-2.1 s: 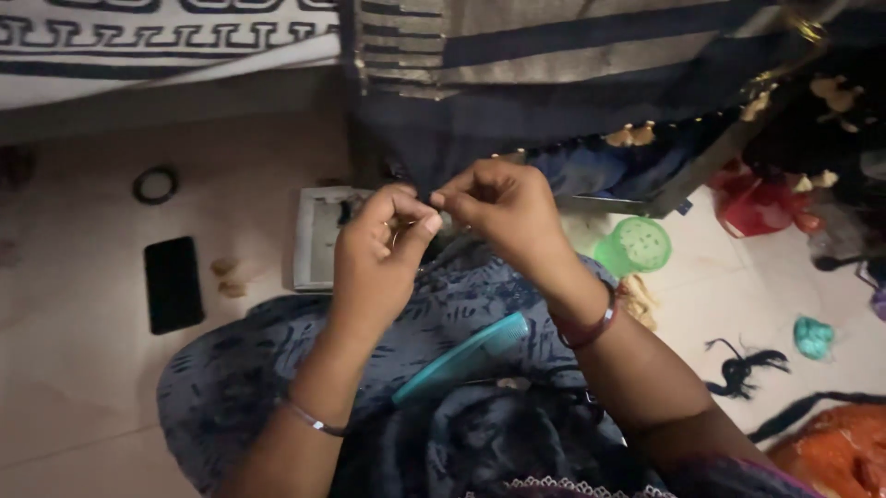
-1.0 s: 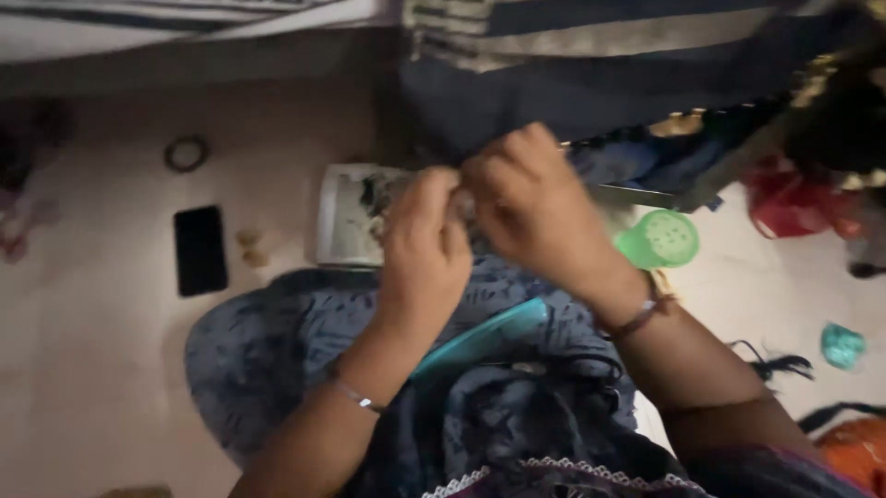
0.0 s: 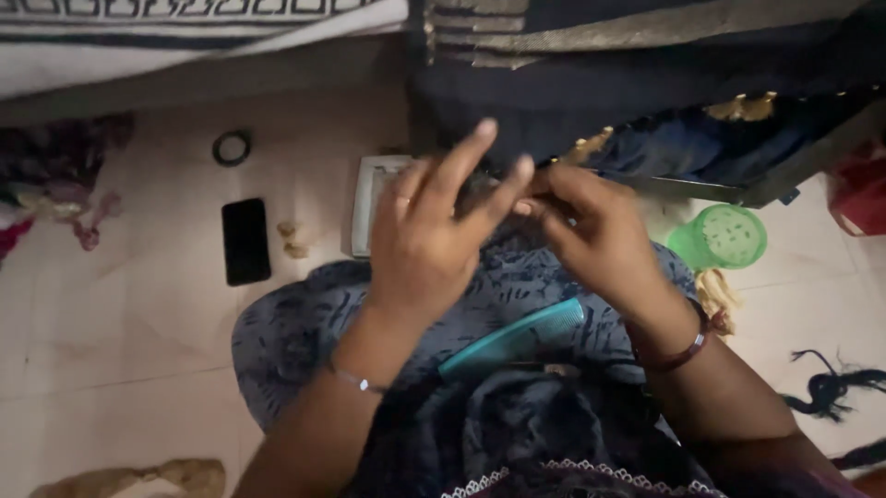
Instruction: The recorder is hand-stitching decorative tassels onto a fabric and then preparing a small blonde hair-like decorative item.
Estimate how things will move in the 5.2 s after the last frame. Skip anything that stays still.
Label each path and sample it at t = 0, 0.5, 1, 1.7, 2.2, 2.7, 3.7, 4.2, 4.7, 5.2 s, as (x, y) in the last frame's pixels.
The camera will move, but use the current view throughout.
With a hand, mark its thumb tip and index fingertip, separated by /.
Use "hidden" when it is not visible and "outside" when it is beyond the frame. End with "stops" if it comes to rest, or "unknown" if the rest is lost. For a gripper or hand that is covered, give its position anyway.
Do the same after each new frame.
navy fabric with gold stripes and tassels: (609, 58) (607, 64) (609, 65) (620, 70) (612, 65) (606, 62) (607, 56) (597, 46) (608, 34) (608, 28)
black-handled scissors: (558, 369) (558, 369) (558, 369) (558, 369) (558, 369) (558, 369) (558, 369) (637, 395) (597, 280) (628, 260)
needle with dark thread bundle: hidden (494, 237) (495, 238) (497, 238) hidden hidden hidden (471, 238) (471, 225) (471, 212)
thin gold thread strand: hidden (493, 195) (514, 187) (510, 160) (536, 206) (540, 206) (492, 195) (482, 181) (480, 177) hidden
left hand: (479, 207)/(517, 176) (476, 190)/(469, 195) (489, 178)/(489, 179) (494, 195)/(496, 195) (519, 206)/(513, 200) (531, 209)/(525, 201) (493, 219)/(489, 210) (480, 196)/(473, 195) (463, 189)/(459, 192) (482, 141)/(472, 140)
right hand: (523, 208)/(524, 196) (550, 212)/(511, 196) (532, 225)/(516, 211) (522, 207)/(503, 182) (545, 211)/(543, 191) (554, 211)/(559, 187) (554, 319)/(557, 311) (691, 428)/(674, 396) (666, 352)/(656, 340) (663, 332)/(678, 315)

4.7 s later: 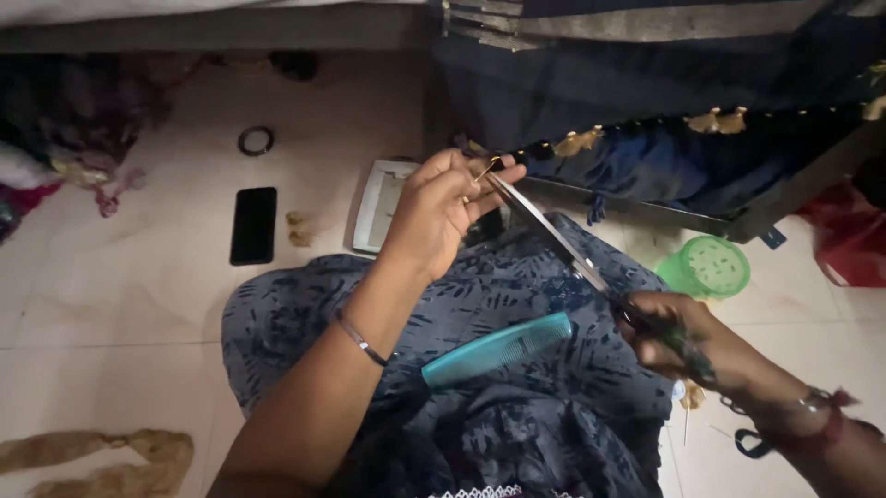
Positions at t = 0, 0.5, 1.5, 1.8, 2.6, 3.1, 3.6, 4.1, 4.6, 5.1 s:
navy fabric with gold stripes and tassels: (616, 55) (616, 51) (642, 57) (625, 91) (625, 91) (625, 91) (639, 86) (613, 80) stops
black-handled scissors: (588, 271) (617, 262) (577, 182) (589, 198) (555, 379) stops
needle with dark thread bundle: (473, 214) (474, 203) (488, 206) (483, 217) (437, 315) (469, 280) (510, 235) (491, 239) (488, 237) (497, 221)
left hand: (470, 178)/(467, 180) (493, 135)/(483, 135) (496, 179)/(510, 182) (493, 179)/(503, 182) (419, 357)/(430, 364) (488, 178)/(471, 121) (521, 151)/(509, 155) (479, 180)/(476, 177) (485, 194)/(487, 175) (491, 194)/(493, 181)
right hand: (646, 352)/(638, 343) (645, 337)/(661, 323) (602, 265)/(640, 212) (639, 256)/(650, 233) (480, 278)/(438, 271) (567, 195)/(568, 195) (549, 241)/(552, 225) (516, 224)/(515, 219) (523, 207)/(515, 212) (515, 200)/(509, 211)

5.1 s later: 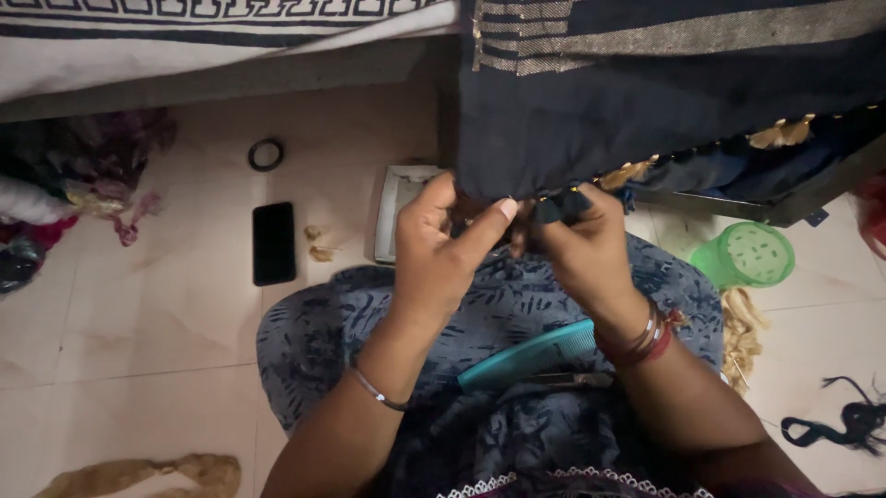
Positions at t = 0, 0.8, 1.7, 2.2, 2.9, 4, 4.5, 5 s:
navy fabric with gold stripes and tassels: (640, 72) (652, 70) (645, 69) (640, 70) (639, 67) (648, 66) (643, 66) (657, 67)
needle with dark thread bundle: (518, 228) (520, 221) (519, 216) (518, 220) (520, 220) (494, 248) (493, 245) (492, 256)
left hand: (508, 206)/(509, 193) (512, 196)/(507, 205) (510, 200)/(511, 197) (508, 201)/(509, 196) (512, 201)/(505, 179) (504, 185)/(523, 212) (500, 184)/(520, 210) (500, 201)/(475, 248)
right hand: (535, 206)/(529, 218) (522, 209)/(515, 216) (531, 215)/(518, 212) (526, 213)/(517, 214) (522, 214)/(513, 215) (510, 223)/(504, 214) (516, 221)/(512, 212) (544, 222)/(557, 225)

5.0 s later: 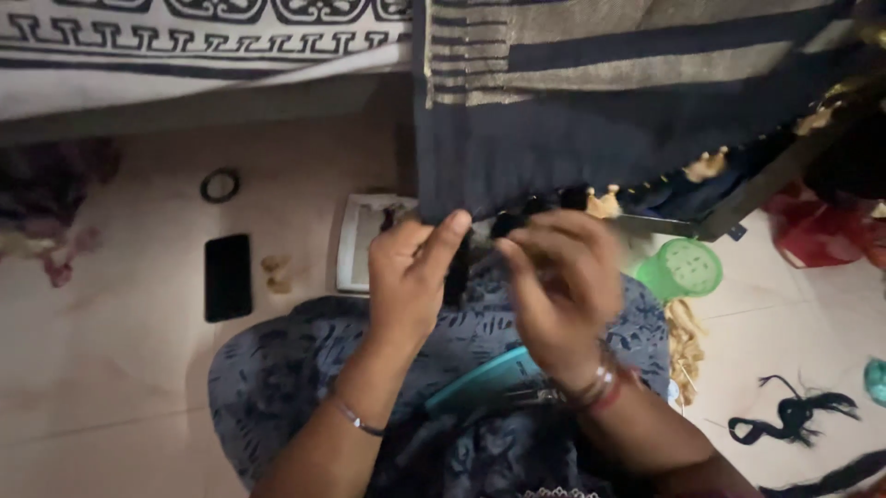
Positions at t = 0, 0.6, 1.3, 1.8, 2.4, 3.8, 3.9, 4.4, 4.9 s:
navy fabric with gold stripes and tassels: (595, 94) (591, 101) (583, 99) (569, 109) (585, 112) (614, 106) (615, 107) (614, 108) (621, 106)
needle with dark thread bundle: (455, 274) (463, 266) (483, 234) (541, 119) (494, 284) (471, 266) (473, 273) (478, 266) (493, 244)
left hand: (460, 221)/(438, 267) (457, 202)/(442, 255) (462, 191)/(462, 235) (459, 193)/(482, 210) (458, 238)/(470, 218) (465, 235)/(449, 221) (470, 232)/(459, 224) (473, 235)/(476, 239) (474, 240)/(477, 240)
right hand: (502, 239)/(513, 241) (490, 214)/(484, 218) (535, 149)/(545, 151) (717, 29)/(725, 40) (582, 393)/(570, 391) (482, 218)/(471, 241) (485, 219)/(467, 235) (496, 269)/(491, 277) (846, 166)/(855, 159)

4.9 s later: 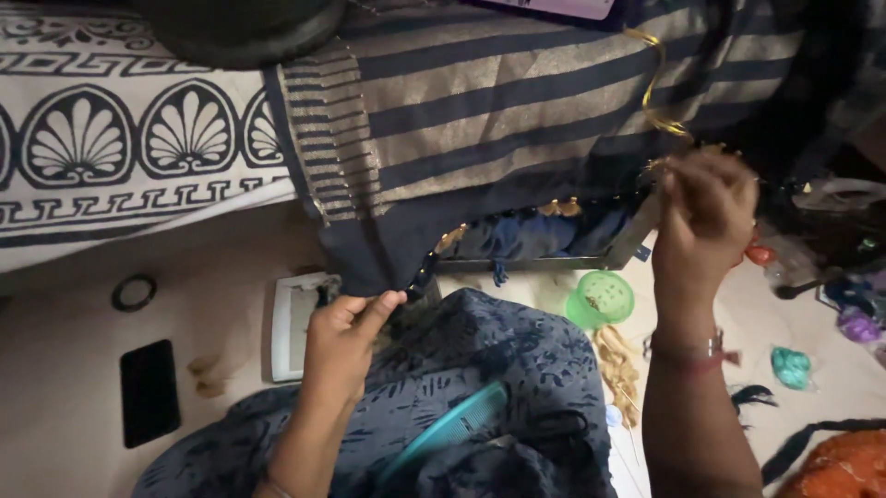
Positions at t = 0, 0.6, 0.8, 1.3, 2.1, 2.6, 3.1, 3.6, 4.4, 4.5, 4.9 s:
navy fabric with gold stripes and tassels: (491, 159) (467, 164) (462, 170) (458, 166) (457, 160) (458, 165) (455, 170) (476, 159) (491, 146) (490, 148) (494, 139)
needle with dark thread bundle: (413, 297) (399, 299) (394, 299) (382, 301) hidden hidden (393, 317) (383, 327) (365, 344) (358, 343) (356, 320)
thin gold thread strand: (667, 160) (560, 160) (405, 300) hidden hidden (364, 281) (391, 295) (416, 308) (377, 281) (361, 289) (355, 283)
left hand: (393, 298)/(397, 296) (395, 292)/(399, 297) (394, 286)/(403, 288) (362, 279)/(375, 282) (390, 283)/(390, 288) (387, 274)/(395, 285) (372, 271)/(390, 276) (367, 281)/(381, 285) (376, 292)/(375, 308) (370, 289)/(375, 297) (357, 283)/(367, 275)
right hand: (661, 181)/(664, 175) (555, 222)/(546, 211) (439, 312)/(424, 306) (601, 264)/(577, 267) (391, 348)/(353, 296) (393, 353)/(353, 297) (432, 349)/(406, 302) (462, 351)/(445, 314) (382, 279)/(364, 272) (364, 289)/(345, 286) (320, 268)/(310, 266)

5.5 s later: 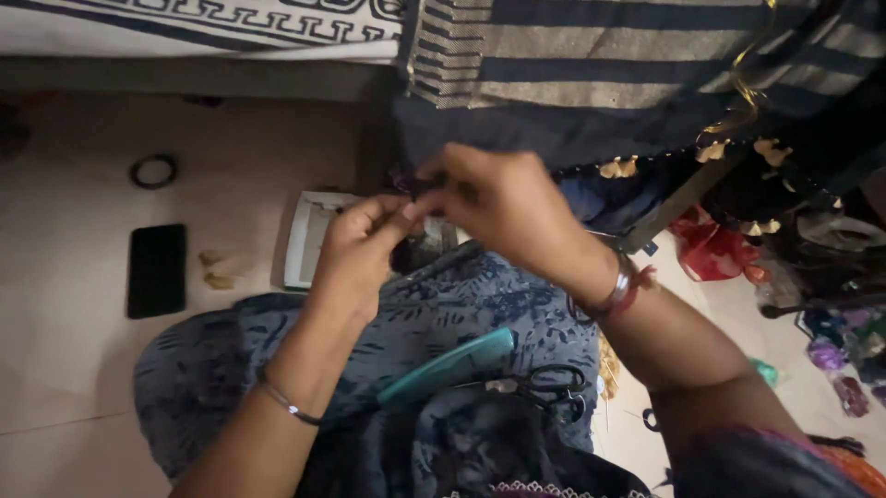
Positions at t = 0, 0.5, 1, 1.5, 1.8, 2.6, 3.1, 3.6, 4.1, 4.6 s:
needle with dark thread bundle: (403, 256) (404, 253) (405, 250) (406, 247) (409, 247) (416, 246) (418, 234) (420, 220) hidden hidden
thin gold thread strand: (414, 203) (425, 215) (428, 207) (430, 200) (431, 201) (434, 204) (434, 200) (427, 192) (442, 206) (443, 212)
left hand: (413, 209)/(417, 212) (409, 209)/(404, 206) (408, 213)/(406, 205) (414, 208)/(415, 202) (417, 210)/(406, 204) (428, 205)/(422, 198) (425, 209)/(408, 198) (413, 194)/(404, 190) (442, 217)/(434, 211) (439, 222)/(434, 218)
right hand: (426, 195)/(426, 176) (463, 229)/(441, 220) (413, 185)/(408, 167) (474, 222)/(457, 207) (440, 208)/(417, 186) (446, 194)/(450, 201) (445, 196)/(441, 198) (441, 195)/(440, 197) (445, 199)/(461, 200) (464, 219)/(450, 204)

